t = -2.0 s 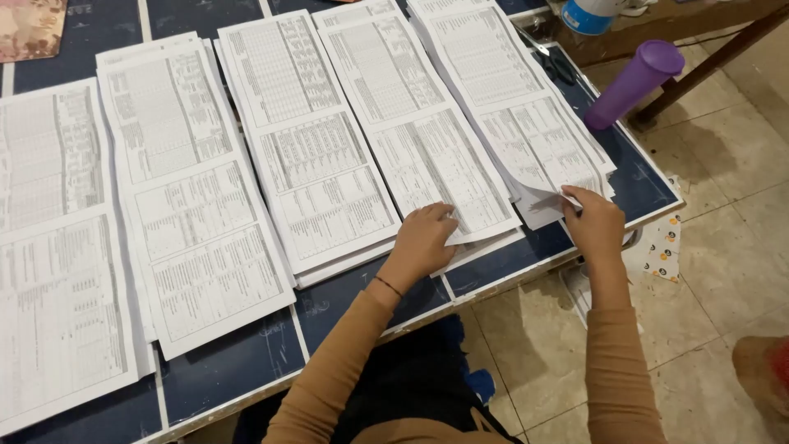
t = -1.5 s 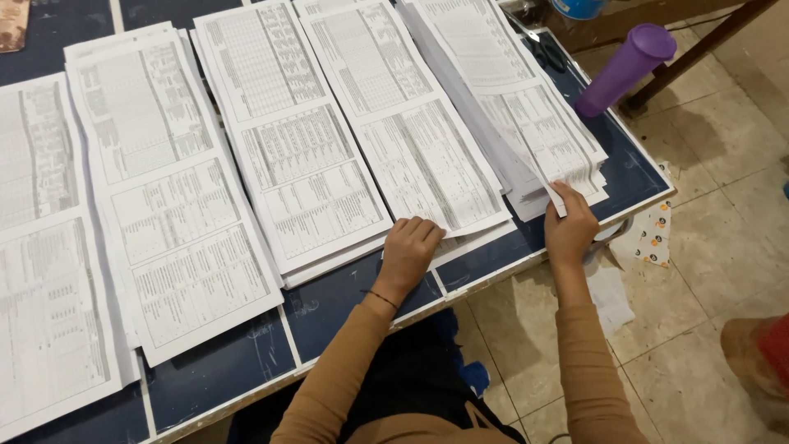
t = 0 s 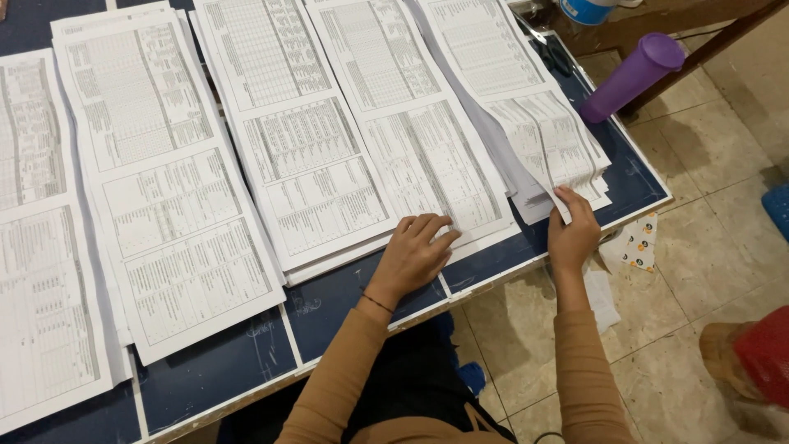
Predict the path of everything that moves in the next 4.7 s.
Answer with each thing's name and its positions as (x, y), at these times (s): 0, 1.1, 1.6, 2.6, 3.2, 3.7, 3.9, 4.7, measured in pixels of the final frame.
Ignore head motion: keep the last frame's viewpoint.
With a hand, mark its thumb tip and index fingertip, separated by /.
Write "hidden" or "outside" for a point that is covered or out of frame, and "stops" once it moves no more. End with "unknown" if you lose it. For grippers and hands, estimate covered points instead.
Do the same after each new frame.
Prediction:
set of printed form sheets: (509, 95) (513, 95) (516, 94) (451, 134) (424, 120) (342, 148) (330, 148) (192, 158)
left hand: (450, 253)/(458, 234) (438, 239)/(442, 235) (450, 245)/(443, 239) (449, 238)/(445, 241) (338, 267)/(347, 237) (342, 268)/(349, 261) (337, 275)/(347, 268) (202, 327)/(208, 311)
right hand: (560, 203)/(555, 191) (561, 203)/(556, 191) (562, 204)/(558, 191) (466, 262)/(469, 238) (492, 168)/(482, 153) (378, 259)/(355, 243) (376, 270)/(348, 251) (228, 225)/(204, 211)

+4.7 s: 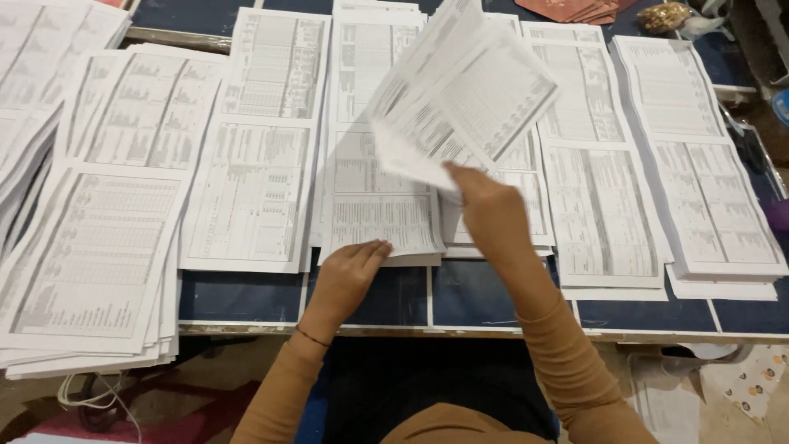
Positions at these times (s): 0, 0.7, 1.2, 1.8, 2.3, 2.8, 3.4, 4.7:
set of printed form sheets: (462, 123) (411, 155) (411, 151) (420, 156) (358, 141) (342, 210) (408, 268) (496, 244)
left hand: (378, 258)/(389, 247) (379, 245)/(391, 244) (277, 233)/(275, 204) (238, 264)/(238, 230) (326, 300)/(334, 293) (378, 340)/(382, 335) (379, 287)/(385, 269) (300, 280)/(291, 265)
right hand: (460, 184)/(445, 166) (416, 255)/(393, 240) (438, 247)/(421, 236) (480, 228)/(485, 216) (423, 210)/(393, 195) (403, 337)/(374, 302) (585, 315)/(556, 302) (674, 307)/(693, 280)

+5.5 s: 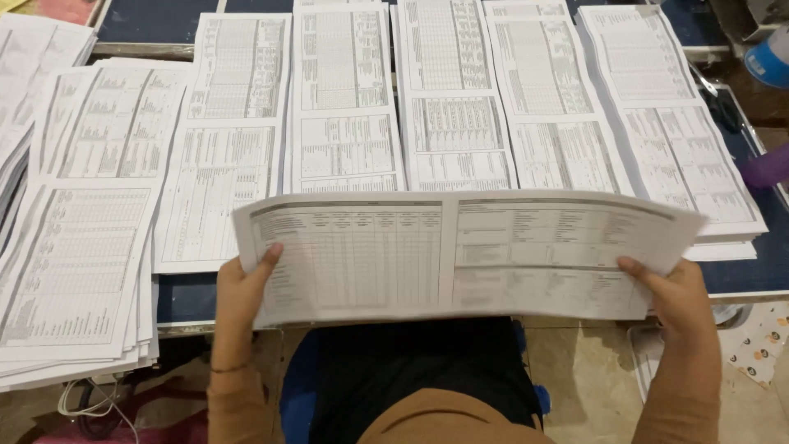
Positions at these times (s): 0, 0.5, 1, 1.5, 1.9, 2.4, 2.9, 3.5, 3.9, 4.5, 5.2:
set of printed form sheets: (449, 253) (433, 261) (442, 240) (442, 249) (378, 234) (129, 163) (74, 178) (101, 172) hidden hidden hidden
set of printed form sheets: (656, 105) (656, 105) (656, 105) (656, 105) (656, 105) (656, 105) (656, 105) (656, 105) (656, 105) (673, 129) (645, 118)
left hand: (280, 248)/(281, 246) (302, 255)/(292, 248) (286, 284)/(278, 264) (284, 279)/(279, 265) (234, 257)/(236, 260) (57, 278)/(69, 290) (49, 313)/(54, 328) (154, 248)/(128, 230) (571, 219)/(589, 208) (579, 263)/(600, 226) (580, 272)/(584, 249)
right hand: (621, 262)/(629, 246) (567, 256)/(570, 243) (610, 275)/(636, 249) (582, 286)/(599, 268) (549, 226)/(543, 211) (548, 244)/(538, 235) (531, 248)/(521, 241) (715, 248)/(714, 221) (704, 245)/(692, 205) (741, 228)/(735, 219) (658, 215)/(644, 202)

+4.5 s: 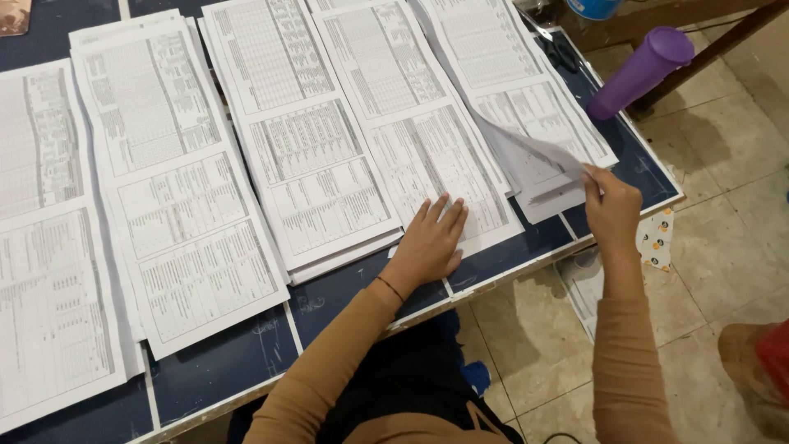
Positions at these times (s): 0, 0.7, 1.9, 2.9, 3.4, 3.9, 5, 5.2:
set of printed form sheets: (512, 89) (479, 89) (484, 97) (474, 98) (450, 112) (437, 127) (429, 129) (437, 128)
left hand: (461, 252)/(468, 209) (465, 259)/(463, 235) (454, 238)/(459, 228) (448, 234)/(450, 231) (458, 256)/(448, 248) (444, 245)/(446, 248) (428, 237)/(430, 215) (362, 248)/(343, 204)
right hand: (587, 174)/(580, 167) (510, 188)/(494, 180) (517, 203)/(502, 192) (517, 184)/(507, 178) (481, 208)/(473, 205) (473, 219)/(477, 217) (489, 231)/(492, 219) (516, 184)/(531, 190)

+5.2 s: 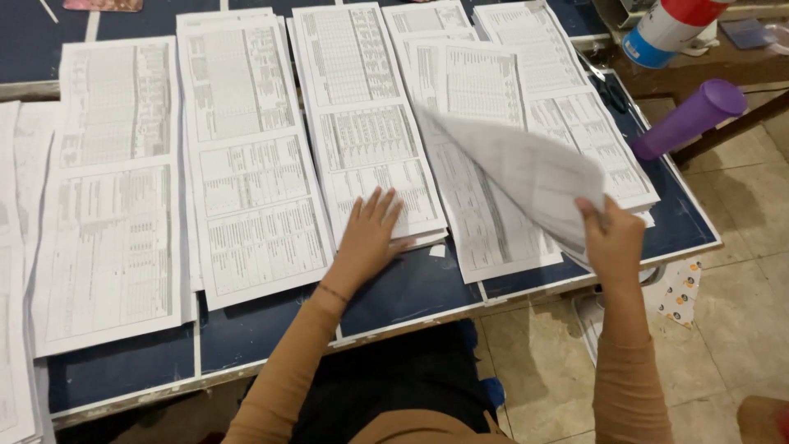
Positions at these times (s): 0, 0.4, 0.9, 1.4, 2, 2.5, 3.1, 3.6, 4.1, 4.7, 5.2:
set of printed form sheets: (499, 142) (446, 126) (376, 146) (384, 150) (384, 145) (391, 131) (259, 149) (223, 173) (228, 169) (146, 156) (162, 232)
left hand: (413, 240)/(403, 197) (391, 244)/(401, 228) (389, 242)/(394, 239) (281, 295)/(272, 259) (270, 296)/(270, 255) (238, 276)/(248, 278) (248, 289)/(253, 282) (240, 284)/(246, 285) (165, 362)/(118, 306) (163, 336)/(162, 333) (208, 350)/(215, 334)
right hand: (572, 201)/(584, 210) (471, 171)/(461, 156) (400, 262)/(394, 228) (447, 201)/(444, 193) (459, 195)/(474, 206) (436, 172)/(453, 162) (289, 230)/(272, 218) (255, 315)/(248, 274) (308, 233)/(310, 221) (222, 201)/(216, 183) (246, 376)/(232, 322)

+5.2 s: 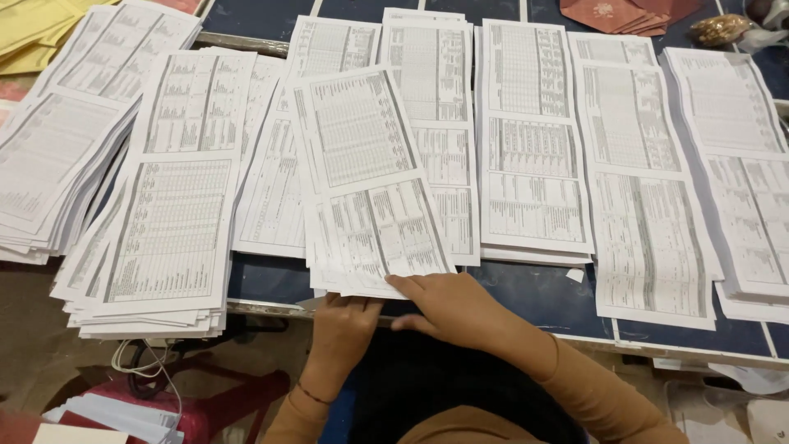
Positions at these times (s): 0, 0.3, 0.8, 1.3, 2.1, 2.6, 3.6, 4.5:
set of printed form sheets: (367, 183) (375, 188) (490, 242) (504, 250) (536, 245) (497, 265) (170, 148) (240, 151)
left hand: (372, 292)/(383, 281) (478, 345)/(482, 346) (290, 206)/(338, 199) (353, 214)/(354, 211) (339, 275)/(337, 277) (336, 262)/(335, 276) (105, 277)/(96, 280) (286, 224)/(272, 202)
right hand: (395, 326)/(390, 276) (468, 271)/(428, 259) (652, 298)/(665, 280) (646, 284)/(649, 267) (693, 324)/(744, 297) (655, 292)/(665, 281) (607, 275)/(598, 260) outside

